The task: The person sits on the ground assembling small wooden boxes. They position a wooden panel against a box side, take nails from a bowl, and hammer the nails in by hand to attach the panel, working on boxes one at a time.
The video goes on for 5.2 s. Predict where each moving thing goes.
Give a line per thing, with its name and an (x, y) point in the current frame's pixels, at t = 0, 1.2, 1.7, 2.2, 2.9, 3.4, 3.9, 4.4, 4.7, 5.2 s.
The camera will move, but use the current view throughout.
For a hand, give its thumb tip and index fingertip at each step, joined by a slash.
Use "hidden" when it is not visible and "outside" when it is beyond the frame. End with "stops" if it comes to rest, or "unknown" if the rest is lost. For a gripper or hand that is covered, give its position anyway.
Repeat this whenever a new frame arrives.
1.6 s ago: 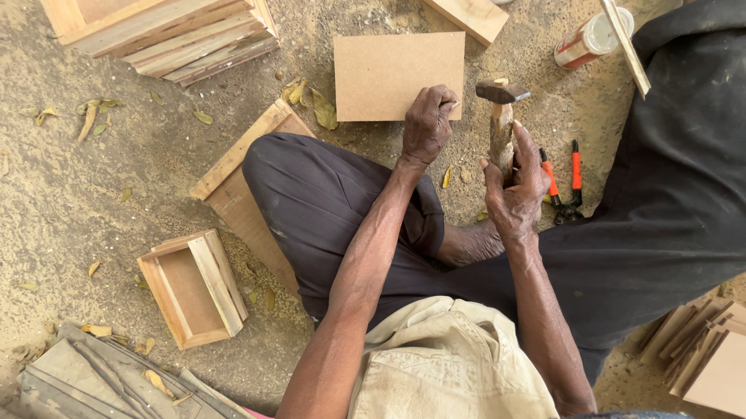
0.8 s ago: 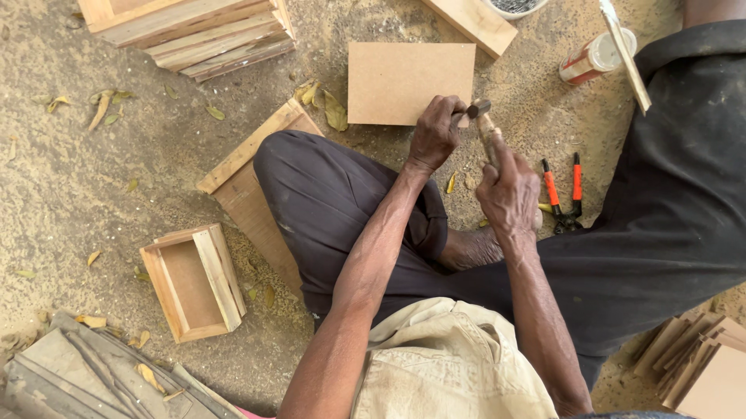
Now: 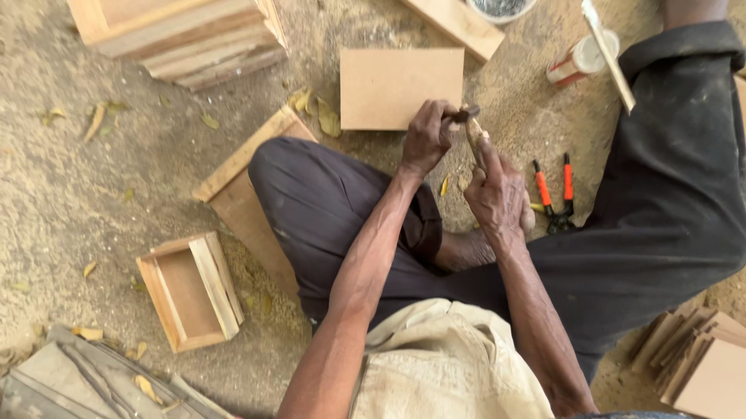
left hand: (452, 113)/(449, 113) (439, 119)/(452, 102) (439, 123)/(451, 105) (439, 115)/(449, 87) (429, 125)/(448, 89) (429, 123)/(447, 91) (424, 125)/(447, 89) (437, 116)/(440, 84) (436, 87)/(425, 40) (434, 102)/(420, 53)
right hand: (485, 176)/(486, 137) (490, 163)/(494, 134) (487, 169)/(486, 132) (484, 172)/(484, 141) (487, 165)/(492, 132) (482, 169)/(481, 137) (481, 170)/(479, 134) (478, 153)/(495, 131) (474, 141)/(503, 113) (464, 161)/(491, 126)

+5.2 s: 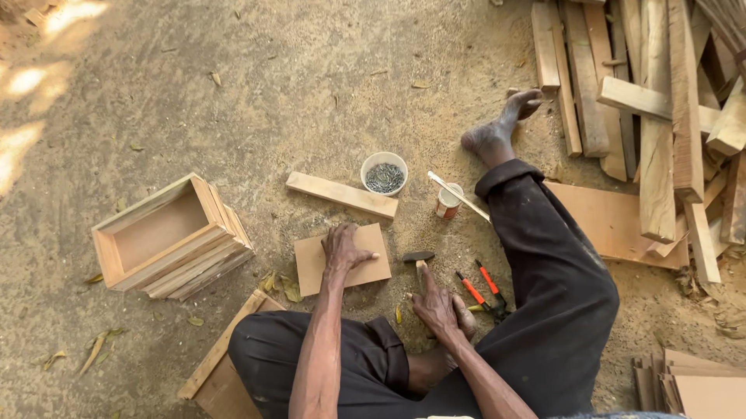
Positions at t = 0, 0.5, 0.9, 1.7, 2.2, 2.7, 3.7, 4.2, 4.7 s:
left hand: (377, 258)/(356, 228) (369, 208)/(365, 196) (373, 177)/(376, 176) (385, 180)/(384, 176) (388, 181)/(396, 175) (379, 179)/(383, 177) (378, 199)/(383, 198) (392, 184)/(401, 182) (394, 185)/(396, 174)
right hand: (418, 296)/(427, 262) (411, 296)/(425, 263) (409, 298)/(423, 267) (410, 295)/(421, 268) (408, 293)/(421, 265) (411, 292)/(421, 264) (411, 291)/(423, 265) (407, 295)/(424, 267) (426, 274)/(446, 250)

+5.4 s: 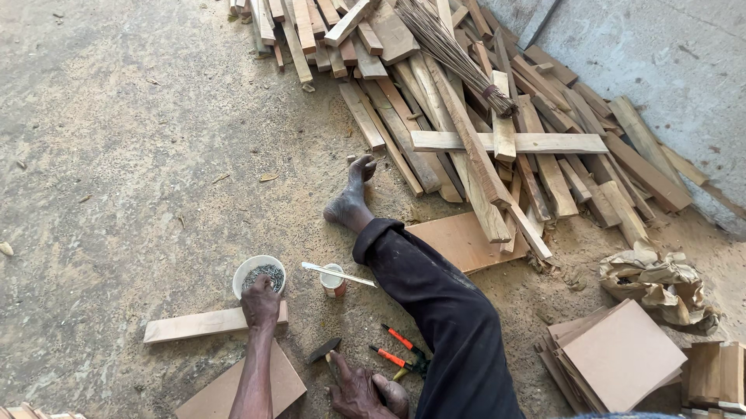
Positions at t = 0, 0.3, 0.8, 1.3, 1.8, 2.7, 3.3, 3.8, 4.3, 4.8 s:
wooden-handled hammer: (333, 364) (334, 365) (334, 362) (333, 372) (321, 377) stops
left hand: (266, 277)/(270, 273) (258, 279)/(262, 272) (269, 325)/(259, 314) (250, 365)/(249, 365) (263, 358)/(261, 355) (279, 349)/(277, 345) (279, 346)/(270, 341) (268, 286)/(273, 278) (261, 280)/(268, 282) (257, 345)/(261, 344)
right hand: (343, 355)/(353, 321) (343, 355)/(353, 321) (359, 338)/(368, 307) (340, 389)/(344, 350) (308, 374)/(308, 333) (350, 376)/(340, 338) (349, 395)/(354, 352) (341, 399)/(350, 363) (336, 397)/(347, 358) (336, 392)/(345, 357)

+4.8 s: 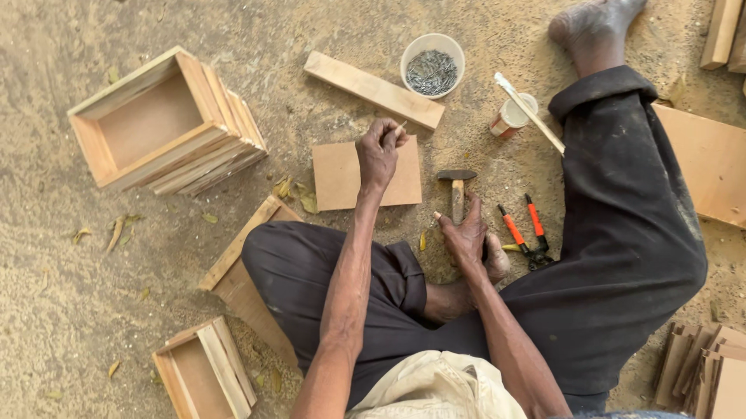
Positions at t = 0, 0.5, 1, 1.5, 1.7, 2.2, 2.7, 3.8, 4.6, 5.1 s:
wooden-handled hammer: (458, 207) (458, 207) (458, 207) (458, 207) (458, 207) (456, 209) (439, 184) (438, 170) (423, 182) (429, 180)
small metal nail: (403, 125) (398, 151) (407, 148) (409, 149) (412, 149) (418, 148) (418, 149) (419, 148) hidden hidden
left hand: (396, 129)/(400, 132) (396, 152)/(400, 144) (408, 148)/(412, 142) (408, 149)/(408, 144) (410, 149)/(412, 144) (416, 147)/(412, 140) (416, 148)/(412, 136) (417, 148)/(411, 133) (424, 179)/(411, 142) (428, 180)/(412, 143)
right hand: (440, 216)/(465, 193) (439, 214)/(465, 192) (450, 212)/(464, 174) (420, 170)/(444, 135) (440, 177)/(462, 145) (455, 223)/(477, 193) (449, 208)/(476, 170) (460, 199)/(462, 170) (459, 208)/(455, 176) (458, 200)/(456, 177)

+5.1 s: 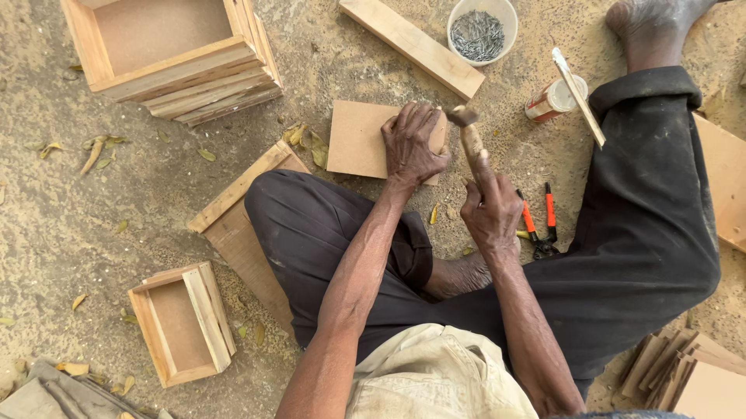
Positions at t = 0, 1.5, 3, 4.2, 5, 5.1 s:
wooden-handled hammer: (474, 148) (466, 153) (467, 147) (471, 140) (497, 167) (496, 167)
left hand: (443, 153)/(436, 111) (442, 147)/(436, 110) (440, 150)/(428, 95) (445, 141)/(423, 88) (392, 121)/(362, 87) (356, 111)/(325, 91)
right hand: (474, 178)/(479, 154) (470, 186)/(470, 157) (476, 178)/(471, 151) (471, 174)/(472, 142) (477, 187)/(503, 154) (481, 191)/(506, 155)

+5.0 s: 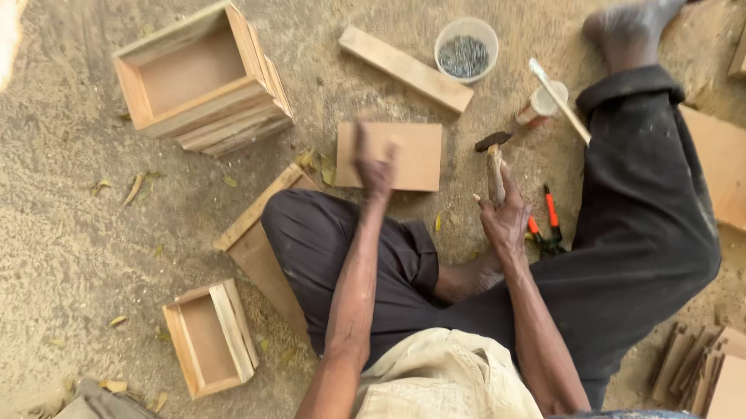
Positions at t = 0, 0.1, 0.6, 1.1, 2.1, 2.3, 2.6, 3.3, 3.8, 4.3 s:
wooden box topped with a flat brown panel: (388, 156) (388, 156) (392, 153) (397, 155) (404, 125) (404, 130) (395, 135) (383, 145) stops
left hand: (393, 140)/(364, 113) (360, 135)/(332, 119) (359, 131)/(354, 111) (368, 129)/(360, 129) (384, 159)/(368, 149) (382, 166)/(364, 145) (380, 168)/(352, 148) (456, 59)/(462, 67) (463, 60)/(461, 63) (456, 56)/(459, 66)
right hand: (482, 197)/(503, 163) (486, 200)/(507, 164) (495, 200)/(502, 169) (425, 193)/(427, 188) (432, 160)/(444, 129) (447, 180)/(454, 153) (439, 189)/(453, 156) (491, 215)/(497, 189) (488, 217)/(492, 191) (483, 213)/(491, 186)

